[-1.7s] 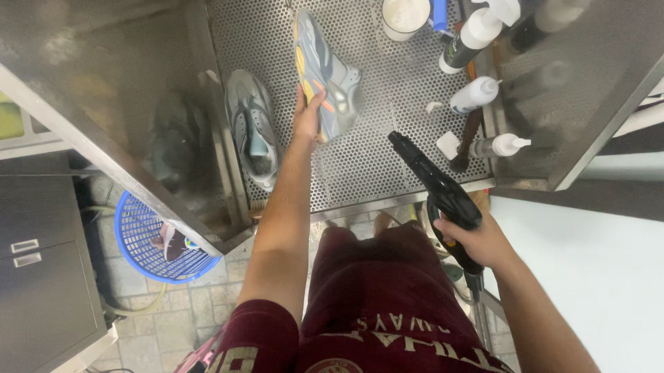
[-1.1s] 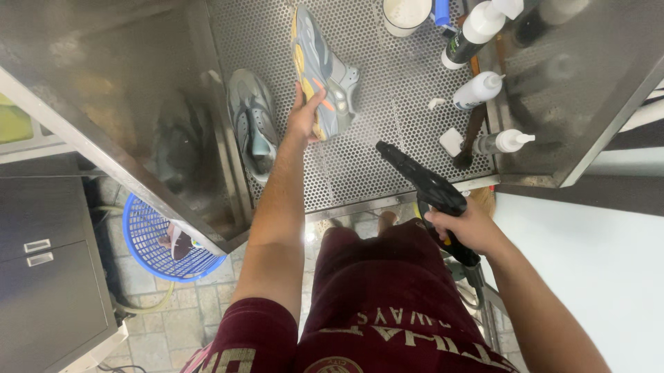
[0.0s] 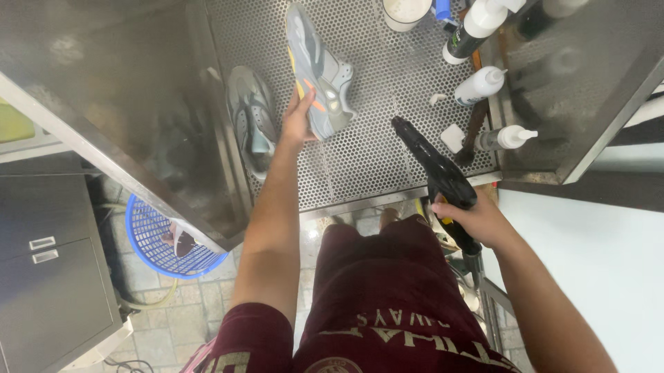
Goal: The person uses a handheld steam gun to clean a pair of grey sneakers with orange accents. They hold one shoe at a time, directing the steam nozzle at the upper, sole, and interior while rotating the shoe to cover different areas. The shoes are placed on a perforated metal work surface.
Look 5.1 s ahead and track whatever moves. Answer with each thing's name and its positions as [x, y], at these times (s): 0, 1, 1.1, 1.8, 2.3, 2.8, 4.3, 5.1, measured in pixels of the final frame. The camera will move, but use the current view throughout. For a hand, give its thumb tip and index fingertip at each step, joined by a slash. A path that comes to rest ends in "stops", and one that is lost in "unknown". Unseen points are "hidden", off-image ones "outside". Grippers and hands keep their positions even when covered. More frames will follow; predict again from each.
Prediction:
grey sneaker with orange accents: [319, 73] [312, 101] [312, 102] [325, 75] [320, 54] [312, 80] stops
black steam gun with yellow trigger: [444, 176] [431, 187] [435, 187] [450, 190] [446, 188] [445, 178] [436, 157] [432, 165]
left hand: [311, 92]/[305, 88] [332, 105]/[322, 73] [331, 97]/[327, 84] [335, 108]/[335, 38] [327, 82]/[308, 21] [299, 95]/[296, 49] [316, 96]/[320, 83] [317, 95]/[321, 81]
right hand: [434, 209]/[438, 206] [427, 219]/[433, 215] [430, 220]/[436, 216] [443, 221]/[449, 218] [436, 217]/[442, 217] [435, 203]/[440, 207] [428, 184]/[433, 194] [426, 192]/[433, 200]

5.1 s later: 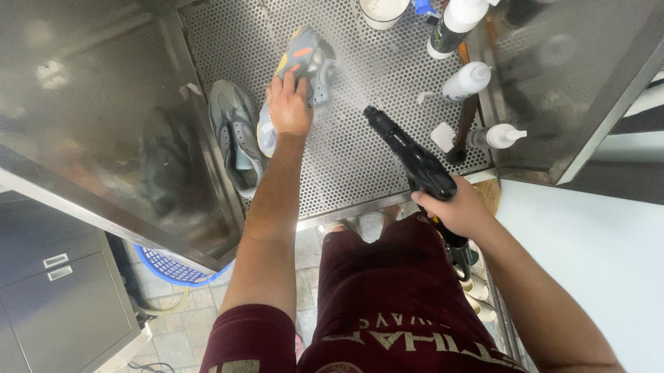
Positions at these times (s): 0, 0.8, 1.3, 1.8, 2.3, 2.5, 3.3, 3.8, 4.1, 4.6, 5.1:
grey sneaker with orange accents: [297, 85] [287, 80] [310, 107] [311, 122] [336, 96] [333, 99] [327, 105] [327, 105] [325, 106] [327, 105] [330, 103]
black steam gun with yellow trigger: [421, 168] [431, 167] [437, 177] [428, 184] [425, 187] [440, 188] [442, 199] [434, 194] [433, 189] [436, 192] [448, 184]
left hand: [301, 99]/[304, 84] [288, 92]/[285, 74] [292, 102]/[309, 65] [302, 116]/[319, 104] [334, 90]/[319, 83] [327, 92]/[313, 82] [331, 70]/[316, 73] [327, 60]/[315, 70] [316, 45]/[314, 67] [320, 46]/[306, 62] [326, 70]/[310, 63]
right hand: [416, 197]/[424, 204] [422, 200]/[427, 200] [427, 211]/[433, 207] [422, 218]/[429, 213] [421, 220]/[429, 216] [431, 221]/[439, 216] [436, 233]/[447, 234] [425, 227]/[436, 231] [424, 225]/[435, 229] [429, 227]/[441, 230] [437, 224]/[440, 219]

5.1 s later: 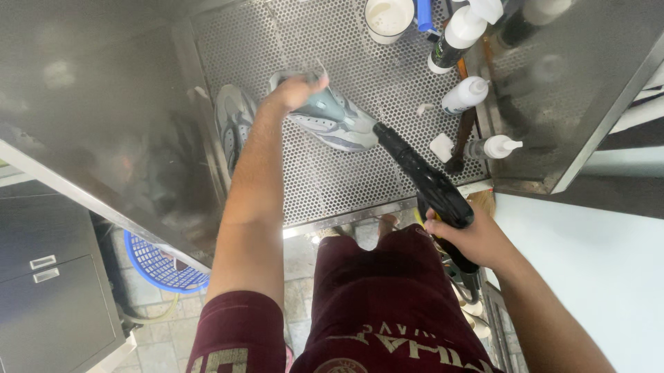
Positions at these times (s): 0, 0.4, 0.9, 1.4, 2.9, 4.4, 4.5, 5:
grey sneaker with orange accents: [326, 113] [312, 103] [313, 110] [314, 118] stops
black steam gun with yellow trigger: [437, 189] [436, 196] [421, 203] [427, 203] [419, 197] [429, 197] [428, 197] [424, 191]
left hand: [323, 81]/[308, 75] [304, 113]/[302, 103] [310, 111]/[311, 97] [317, 108]/[312, 102] [291, 86]/[305, 106] [308, 123]/[309, 105] [306, 113]/[306, 105] [283, 97]/[306, 107]
right hand: [426, 227]/[429, 222] [428, 232]/[433, 221] [415, 238]/[424, 231] [418, 239]/[429, 233] [412, 230]/[422, 232] [421, 229]/[426, 226] [420, 230]/[426, 227] [419, 223]/[427, 224]

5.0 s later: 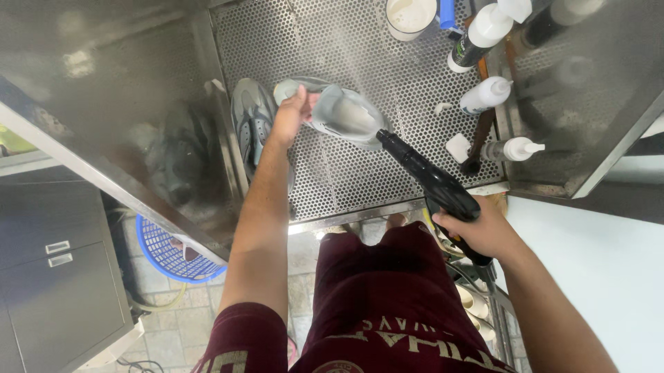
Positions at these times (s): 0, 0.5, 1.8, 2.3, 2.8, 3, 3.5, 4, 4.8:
grey sneaker with orange accents: [331, 111] [331, 113] [330, 112] [324, 67] [302, 45] [296, 43] [342, 133] stops
black steam gun with yellow trigger: [443, 188] [445, 190] [467, 194] [447, 184] [446, 187] [448, 184] [461, 178] [437, 159] [421, 153]
left hand: [300, 87]/[323, 98] [286, 86]/[320, 99] [291, 133]/[297, 74] [290, 70]/[322, 41] [262, 73]/[295, 55] [248, 69]/[272, 34] [319, 111]/[346, 68] [349, 134]/[336, 115] [350, 137]/[336, 118]
right hand: [436, 220]/[444, 221] [437, 224]/[442, 221] [455, 229]/[459, 224] [441, 217]/[443, 214] [438, 218]/[443, 215] [440, 216]/[443, 213] [451, 208]/[454, 205] [428, 187]/[434, 190] [411, 179]/[419, 186]

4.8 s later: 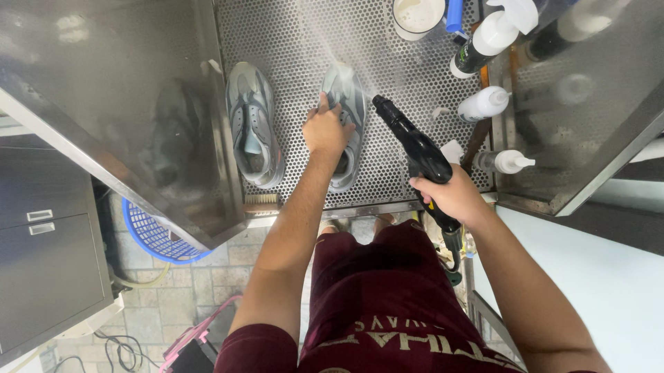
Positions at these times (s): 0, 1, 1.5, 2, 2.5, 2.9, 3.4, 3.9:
grey sneaker with orange accents: [343, 125] [328, 144] [327, 143] stops
black steam gun with yellow trigger: [425, 156] [375, 172] [379, 160] stops
left hand: [353, 130]/[339, 109] [340, 160]/[321, 149] [333, 169]/[339, 125] [334, 163]/[339, 125] [331, 163]/[336, 129] [329, 163]/[335, 126] [328, 156]/[337, 119] [329, 157]/[338, 120]
right hand: [412, 182]/[420, 190] [371, 194]/[381, 197] [378, 183]/[383, 183] stops

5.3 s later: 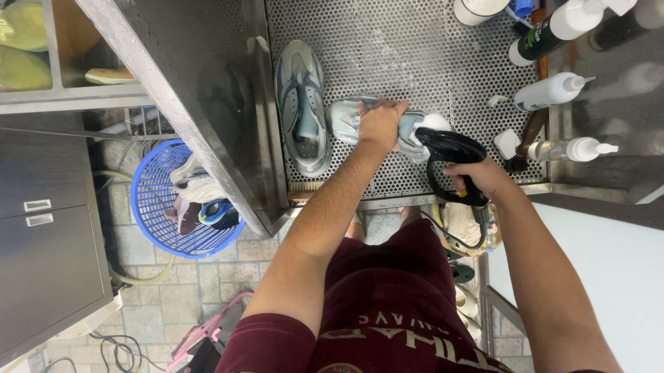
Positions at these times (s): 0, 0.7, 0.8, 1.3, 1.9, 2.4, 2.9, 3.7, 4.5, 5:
grey sneaker with orange accents: [384, 127] [385, 127] [386, 126] [408, 89] [377, 79] [367, 70] [367, 79] [337, 105] stops
grey sneaker with orange accents: [303, 109] [303, 109] [303, 109] [303, 109] [303, 109] [303, 109] [303, 109] [358, 24] [388, 80] [385, 84]
black steam gun with yellow trigger: [453, 148] [449, 148] [452, 150] [526, 162] [470, 109] [473, 93] [480, 92] stops
left hand: [393, 146]/[407, 103] [389, 145]/[404, 104] [391, 147]/[405, 104] [398, 102]/[383, 78] [339, 73]/[376, 65] [332, 69]/[367, 65] [357, 88]/[334, 95] [305, 43]/[311, 30] [329, 111]/[305, 102] [352, 161]/[312, 136]
right hand: [445, 171]/[455, 176] [442, 172]/[452, 178] [443, 173]/[448, 174] [510, 188]/[512, 176] [471, 119]/[487, 107] [468, 122]/[513, 90] [377, 140]/[386, 115] [371, 163]/[369, 134] [400, 133]/[414, 108] [400, 140]/[416, 110]

